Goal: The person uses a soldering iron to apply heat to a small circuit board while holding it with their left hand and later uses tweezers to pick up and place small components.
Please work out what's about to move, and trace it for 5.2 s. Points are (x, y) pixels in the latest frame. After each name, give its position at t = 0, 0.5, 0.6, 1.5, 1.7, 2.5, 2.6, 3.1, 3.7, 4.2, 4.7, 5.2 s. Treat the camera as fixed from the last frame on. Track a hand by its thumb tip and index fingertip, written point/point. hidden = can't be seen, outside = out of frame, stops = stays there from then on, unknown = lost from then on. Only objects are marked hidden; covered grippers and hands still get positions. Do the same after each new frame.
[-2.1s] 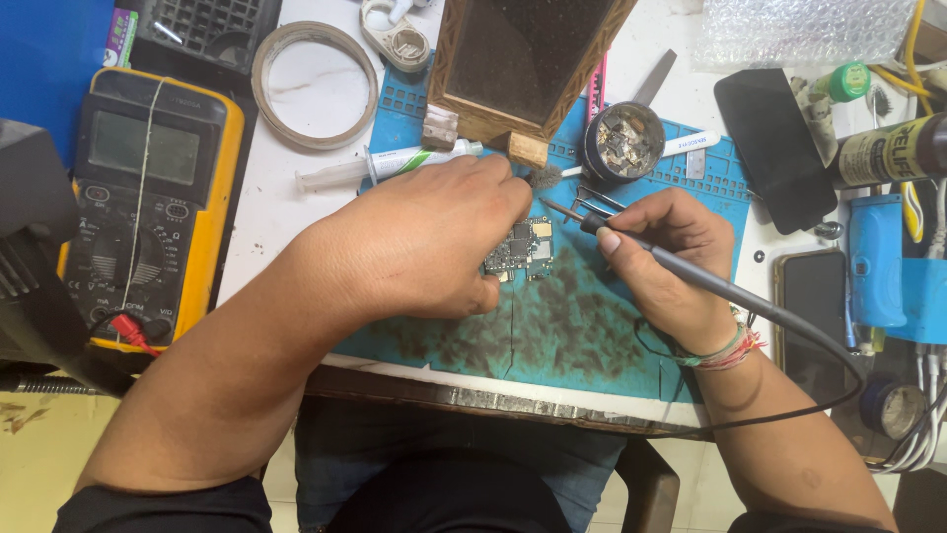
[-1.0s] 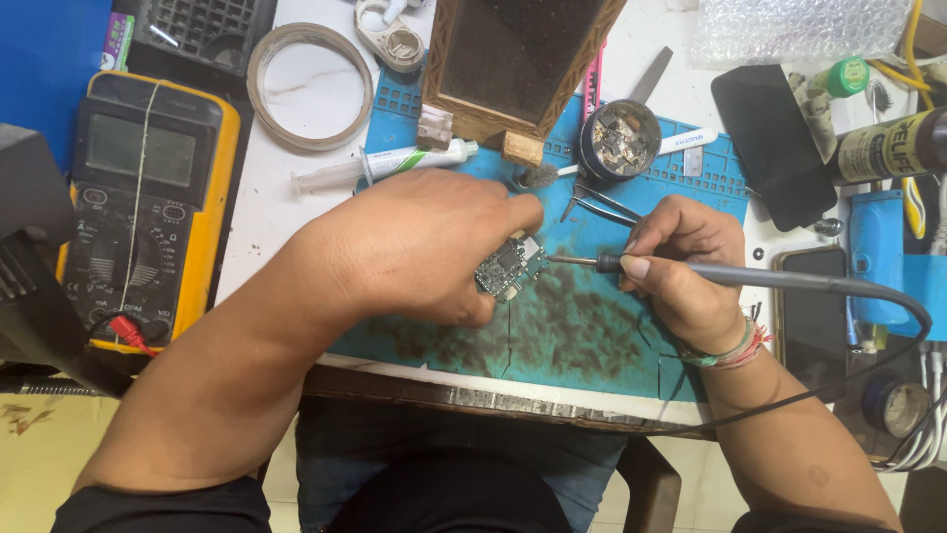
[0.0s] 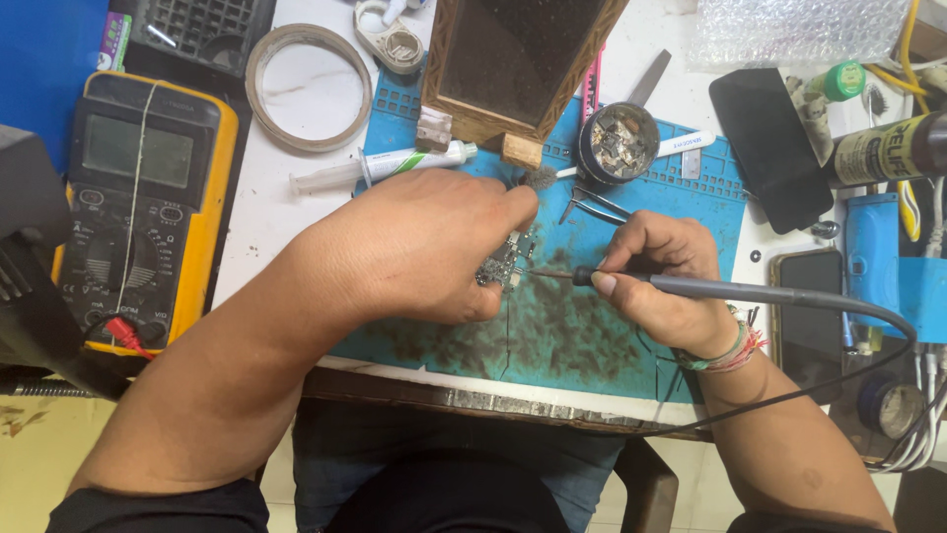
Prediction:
small circuit board: (505, 258) (504, 260) (504, 259) (505, 261) (505, 261) (506, 261) (505, 261) (506, 261) (504, 256) (499, 256) (504, 278) (507, 261)
grey soldering iron: (658, 284) (658, 287) (658, 285) (657, 286) (655, 285) (651, 284) (650, 285) (651, 285) (664, 278) (650, 275) (693, 279) (683, 280)
left hand: (488, 303)/(509, 223) (488, 302)/(505, 227) (488, 301)/(504, 228) (489, 302)/(503, 229) (488, 302)/(502, 229) (487, 301)/(503, 230) (488, 300)/(503, 229) (487, 301)/(502, 230) (491, 295)/(510, 220) (513, 303)/(466, 238) (497, 310)/(511, 235) (477, 309)/(490, 226)
right hand: (607, 280)/(618, 280) (606, 281)/(616, 281) (606, 281)/(616, 280) (601, 283)/(611, 281) (601, 282)/(612, 280) (597, 282)/(606, 280) (597, 281)/(606, 279) (597, 283)/(606, 280) (607, 269)/(622, 269) (599, 272)/(609, 267) (649, 269)/(652, 259) (632, 264)/(636, 257)

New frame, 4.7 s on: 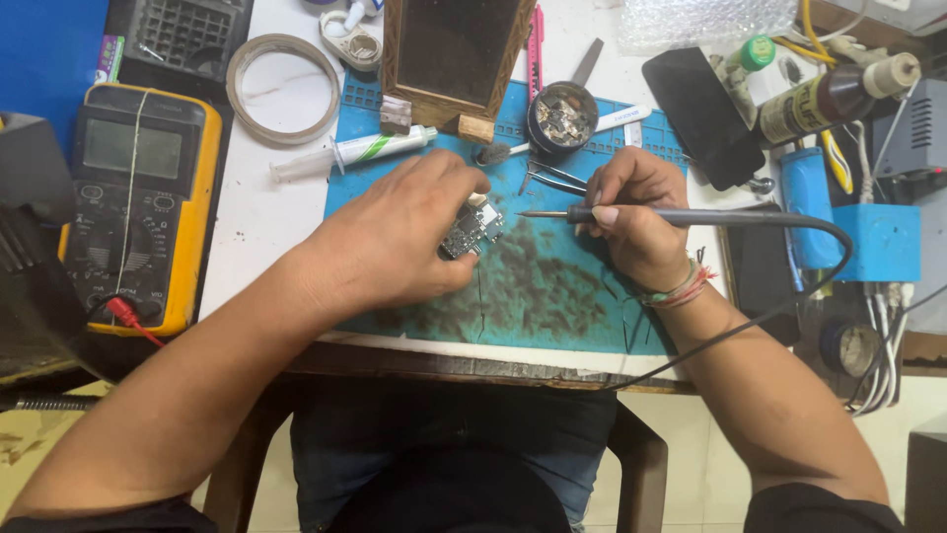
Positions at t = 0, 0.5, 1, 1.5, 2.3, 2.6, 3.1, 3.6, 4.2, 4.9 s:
small circuit board: (472, 228) (473, 211) stops
grey soldering iron: (647, 216) (639, 221) (614, 243) (607, 255) stops
left hand: (468, 259)/(475, 187) (449, 257)/(455, 181) (450, 241)/(463, 176) (454, 238)/(459, 175) (453, 240)/(460, 175) (452, 240)/(459, 176) (453, 239)/(460, 176) (454, 240)/(461, 177) stops
right hand: (606, 212)/(609, 203) (592, 212)/(596, 205) (561, 241)/(569, 229) (552, 256)/(562, 246) (552, 256)/(561, 247) (553, 255)/(562, 245) (552, 255)/(560, 245) (549, 258)/(559, 248) stops

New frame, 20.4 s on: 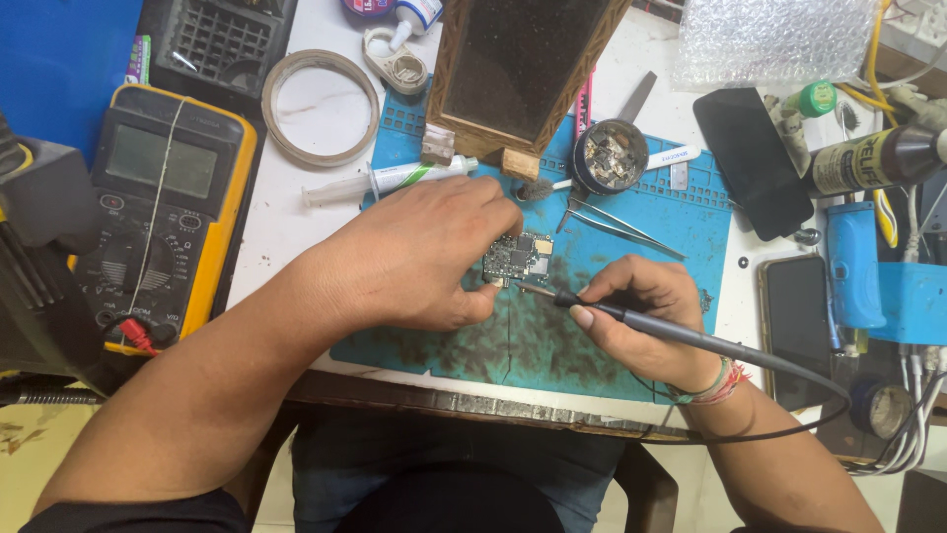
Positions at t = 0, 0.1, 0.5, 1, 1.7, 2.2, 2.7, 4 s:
grey soldering iron: (639, 321) (640, 324) (648, 322) (759, 205) (699, 213) (652, 288) (635, 292) (635, 293)
left hand: (483, 296)/(496, 230) (484, 297)/(496, 230) (484, 296)/(497, 229) (484, 298)/(496, 236) (477, 294)/(489, 231) (472, 292)/(478, 230) stops
right hand: (582, 313)/(593, 308) (582, 313)/(592, 309) (595, 309)/(604, 302) (690, 164)/(693, 166) (637, 167)/(646, 169) (599, 282)/(608, 276) (577, 290)/(588, 285) (577, 293)/(588, 288)

